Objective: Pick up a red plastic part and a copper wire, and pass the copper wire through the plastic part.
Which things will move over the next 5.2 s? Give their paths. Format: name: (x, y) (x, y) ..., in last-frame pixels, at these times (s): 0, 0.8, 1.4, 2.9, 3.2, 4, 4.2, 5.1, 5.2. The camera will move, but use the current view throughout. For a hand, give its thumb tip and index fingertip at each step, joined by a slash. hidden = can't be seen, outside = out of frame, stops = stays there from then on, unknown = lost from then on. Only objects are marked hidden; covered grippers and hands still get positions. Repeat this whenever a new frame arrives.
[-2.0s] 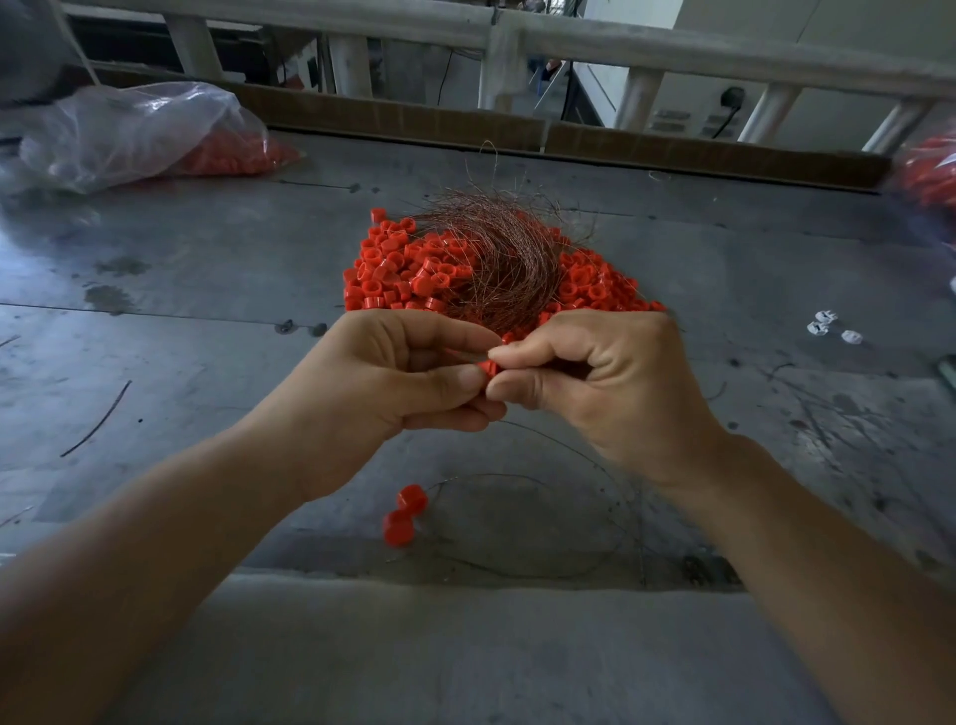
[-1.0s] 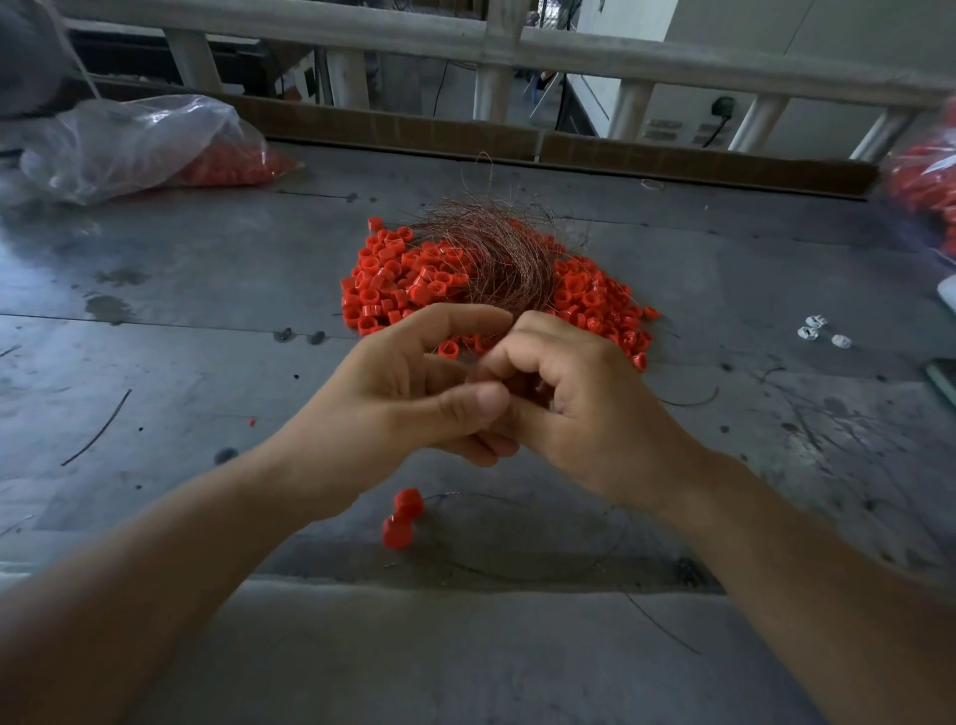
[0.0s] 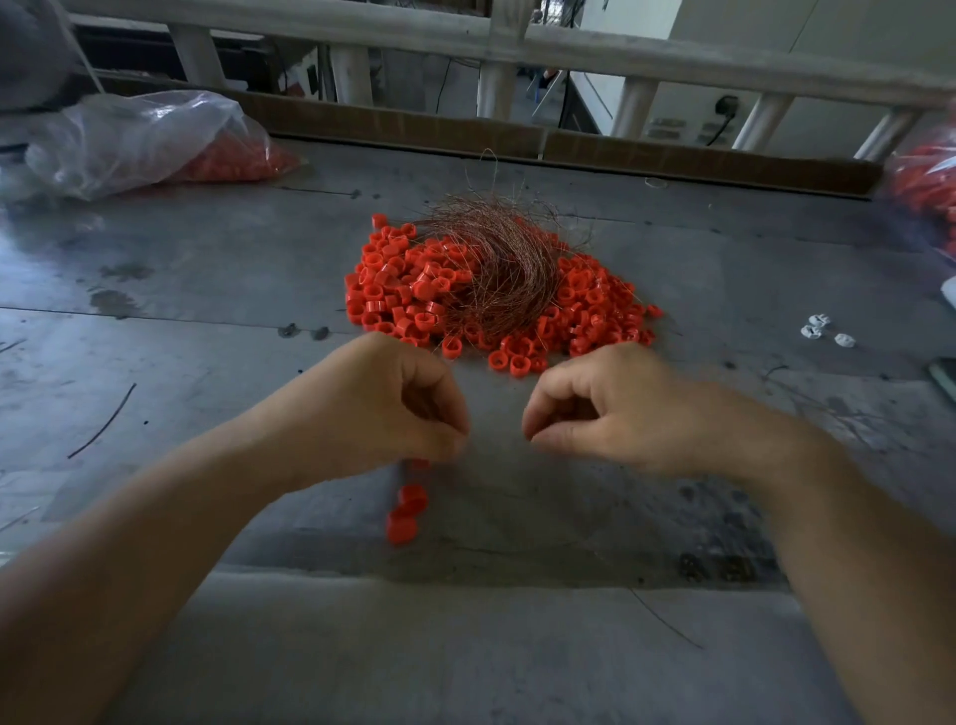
red plastic cap: hidden hidden (407, 345) (426, 359) (427, 360) hidden hidden (466, 346) (466, 345)
thin copper wire: (500, 444) (574, 480) (574, 480) (574, 480) (574, 480) hidden hidden hidden hidden
thin copper wire: hidden hidden hidden hidden (499, 326) (487, 360) (492, 351) (508, 346) (517, 344)
left hand: (462, 450)/(466, 445) (402, 348)/(403, 339) (407, 352)/(424, 327) (428, 365)/(457, 354) (431, 366)/(461, 352) (502, 367)/(510, 368) (494, 348)/(502, 353) (485, 377)/(495, 330) (481, 380)/(493, 329)
right hand: (518, 448)/(510, 444) (515, 404)/(531, 412) (511, 350)/(507, 289) (500, 358)/(488, 304) (510, 351)/(500, 314) (493, 360)/(488, 348) (507, 335)/(505, 331) (509, 344)/(506, 349) (522, 339)/(518, 342)

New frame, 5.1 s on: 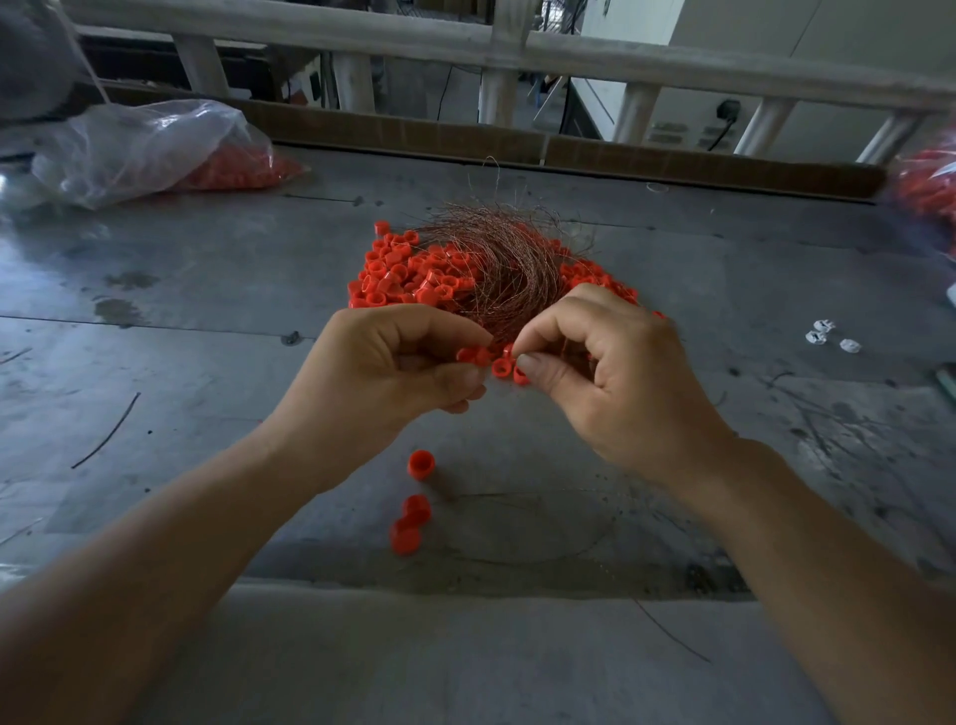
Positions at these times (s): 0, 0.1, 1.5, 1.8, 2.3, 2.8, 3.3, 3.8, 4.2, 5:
red plastic cap: (469, 356) (469, 354) (485, 359) (492, 357) (492, 353) (502, 370) (495, 361) (500, 369) (496, 369) (488, 366)
small red plastic insert: hidden hidden hidden hidden hidden hidden hidden (575, 369) (571, 345) (503, 365)
thin copper wire: (511, 354) (520, 353) (511, 357) (517, 356) (517, 357) (528, 383) (584, 408) (592, 431) (593, 434) (542, 437)
left hand: (489, 387)/(498, 339) (485, 390)/(496, 339) (486, 395)/(519, 332) (476, 382)/(522, 316) (474, 376)/(515, 320) (490, 385)/(531, 356) (481, 384)/(520, 360) (485, 391)/(526, 368) (484, 392)/(525, 365) (487, 389)/(508, 356)
right hand: (512, 353)/(510, 357) (525, 347)/(521, 351) (505, 364)/(506, 368) (510, 361)/(513, 362) (509, 363)/(504, 368) (496, 397)/(514, 360) (593, 336)/(593, 339) (568, 363)/(585, 356) (546, 367)/(547, 326) (487, 393)/(491, 354)

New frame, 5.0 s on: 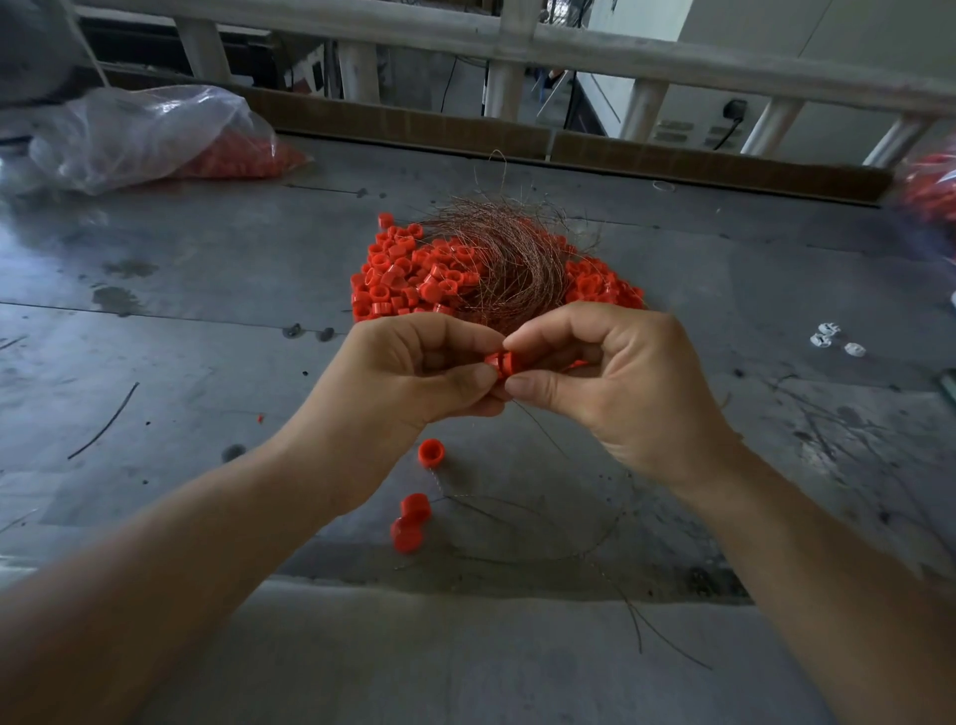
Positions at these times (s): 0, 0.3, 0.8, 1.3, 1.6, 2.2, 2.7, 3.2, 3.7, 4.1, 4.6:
red plastic cap: (496, 363) (494, 369) (501, 375) (515, 410) (518, 399) (474, 373) (431, 348) (435, 424) (438, 481) stops
small red plastic insert: (511, 363) (506, 369) (505, 374) (519, 410) (518, 399) hidden hidden hidden hidden hidden hidden
thin copper wire: (550, 437) (527, 444) (541, 457) (519, 489) (519, 492) (516, 419) (514, 358) (509, 459) (550, 514) (550, 514) hidden
left hand: (494, 387)/(515, 354) (492, 389)/(514, 354) (497, 396)/(530, 374) (506, 429)/(533, 358) (547, 428)/(543, 319) (533, 390)/(548, 325) (496, 402)/(493, 369) (474, 465)/(473, 464) (431, 370)/(430, 376) (384, 342)/(393, 319) (425, 339)/(437, 327)
right hand: (493, 391)/(498, 351) (489, 391)/(487, 332) (493, 384)/(498, 354) (496, 432)/(467, 357) (493, 411)/(488, 397) (494, 409)/(483, 377) (524, 363)/(511, 363) (524, 460)/(516, 451) (514, 458)/(517, 442) (521, 407)/(529, 412) (507, 374)/(510, 320)

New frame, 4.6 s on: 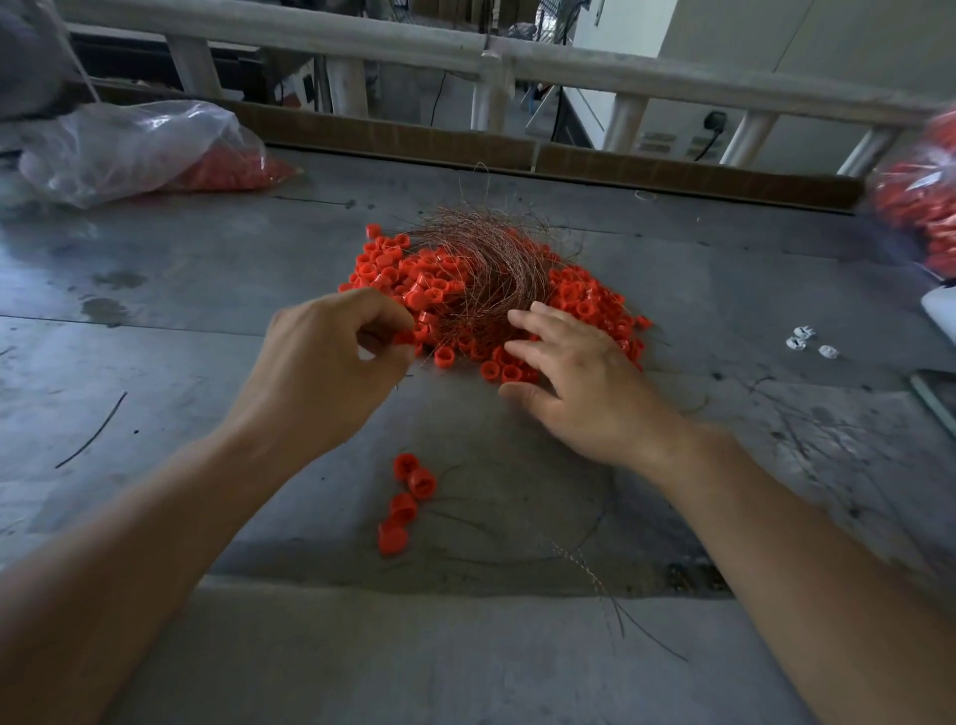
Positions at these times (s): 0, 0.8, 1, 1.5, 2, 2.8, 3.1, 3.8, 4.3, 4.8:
red plastic cap: (403, 338) (428, 357) (428, 356) (472, 396) (468, 397) (466, 357) (464, 348) (476, 355) (481, 355) (477, 348)
thin copper wire: hidden (519, 339) (512, 337) (491, 384) (485, 377) (502, 348) stops
left hand: (410, 345)/(422, 334) (436, 370)/(445, 351) (437, 368)/(450, 331) (494, 414)/(501, 390) (479, 418)/(500, 385) (468, 393)/(489, 338) (465, 383)/(490, 338) (467, 388)/(505, 325) (467, 384)/(498, 315) (463, 383)/(499, 331)
right hand: (491, 379)/(494, 327) (525, 343)/(524, 315) (519, 345)/(517, 315) (486, 380)/(497, 359) (486, 375)/(494, 355) (517, 334)/(520, 339) (520, 336)/(523, 341) (498, 358)/(502, 363) (499, 357)/(501, 364) (500, 356)/(504, 343)

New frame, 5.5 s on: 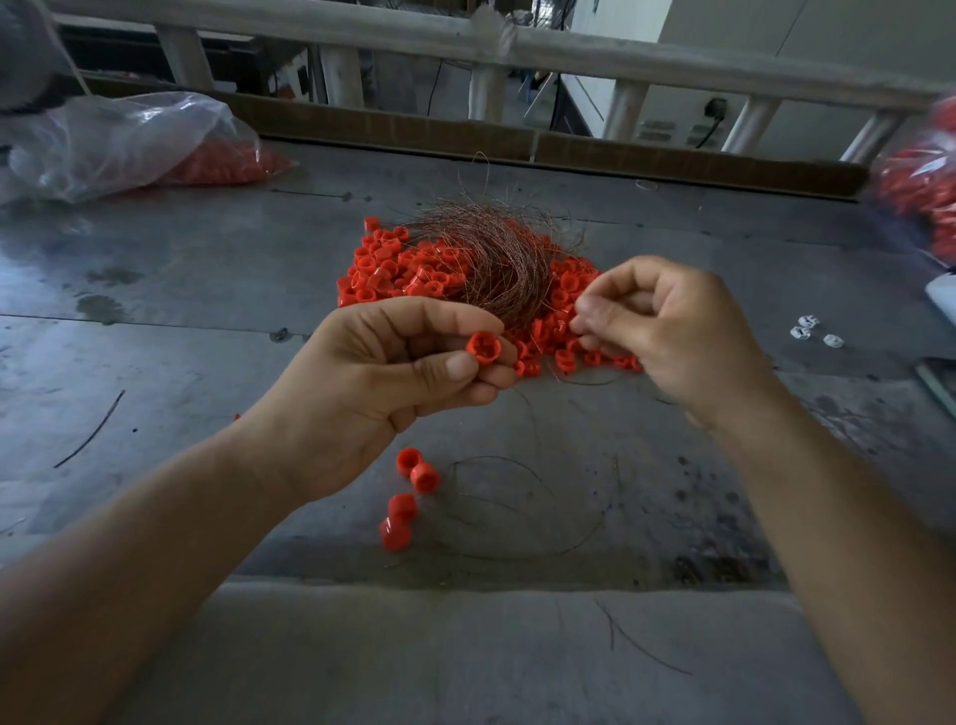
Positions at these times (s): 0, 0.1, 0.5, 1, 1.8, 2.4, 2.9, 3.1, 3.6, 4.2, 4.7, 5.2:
red plastic cap: (482, 348) (483, 348) (485, 349) (487, 352) (489, 357) (485, 355) (480, 358) (479, 360) (477, 357) (481, 365) stops
small red plastic insert: hidden hidden hidden (566, 341) (546, 321) (523, 335) (496, 358) (494, 360) (493, 357) (493, 365) stops
thin copper wire: (545, 341) (553, 340) (533, 432) (532, 426) (521, 433) (509, 434) (498, 438) (498, 440) (493, 440) (481, 443) (469, 541) (467, 548)
left hand: (470, 377)/(507, 340) (467, 377)/(504, 340) (474, 378)/(508, 342) (475, 381)/(513, 345) (472, 384)/(515, 347) (471, 379)/(512, 342) (475, 384)/(493, 354) (474, 387)/(492, 350) (473, 382)/(491, 347) (478, 387)/(501, 353) (480, 390)/(516, 351) (479, 389)/(514, 365)
right hand: (569, 304)/(579, 306) (597, 297)/(603, 305) (552, 354)/(553, 353) (559, 343)/(547, 316) (540, 318)/(524, 310) (525, 344)/(504, 320) (484, 376)/(477, 329) (482, 375)/(477, 322) (485, 372)/(479, 328) (477, 381)/(476, 348) stops

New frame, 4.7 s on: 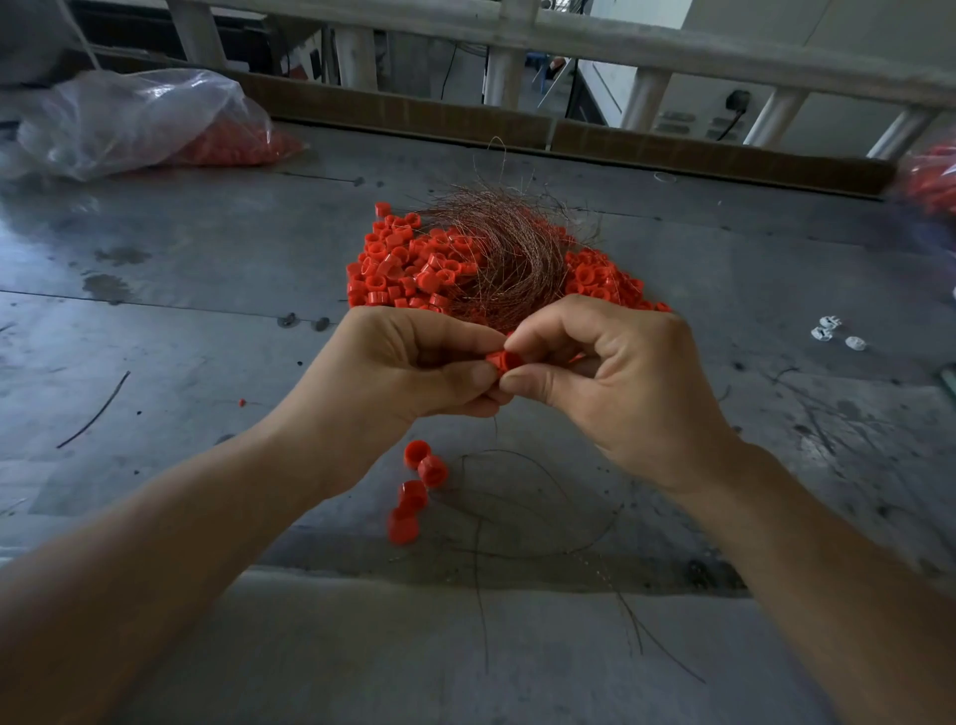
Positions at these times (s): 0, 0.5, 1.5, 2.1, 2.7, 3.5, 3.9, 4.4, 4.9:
red plastic cap: (497, 362) (498, 361) (510, 379) (517, 377) (469, 322) hidden hidden hidden hidden
small red plastic insert: (509, 362) (507, 361) (513, 379) (519, 377) (472, 322) hidden hidden hidden hidden
thin copper wire: (478, 538) (475, 546) (545, 579) (483, 595) (444, 594) hidden hidden hidden hidden
red plastic cap: (412, 495) (412, 495) (412, 495) (412, 495) (412, 495) hidden hidden hidden (388, 490)
red plastic cap: (403, 526) (403, 526) (403, 526) (403, 526) (403, 526) hidden hidden hidden (406, 503)
left hand: (494, 383)/(532, 343) (493, 382)/(530, 358) (515, 409)/(545, 365) (548, 396)/(538, 286) (463, 310)/(521, 260) (497, 547)/(539, 434) (490, 528)/(512, 459) (486, 489)/(495, 472) (491, 445)/(469, 438)
right hand: (492, 376)/(495, 345) (492, 375)/(491, 338) (493, 397)/(481, 318) (479, 380)/(491, 388) (508, 334)/(459, 340) (496, 441)/(502, 446) (489, 443)/(486, 440) (492, 506)/(489, 483) (493, 401)/(502, 400)

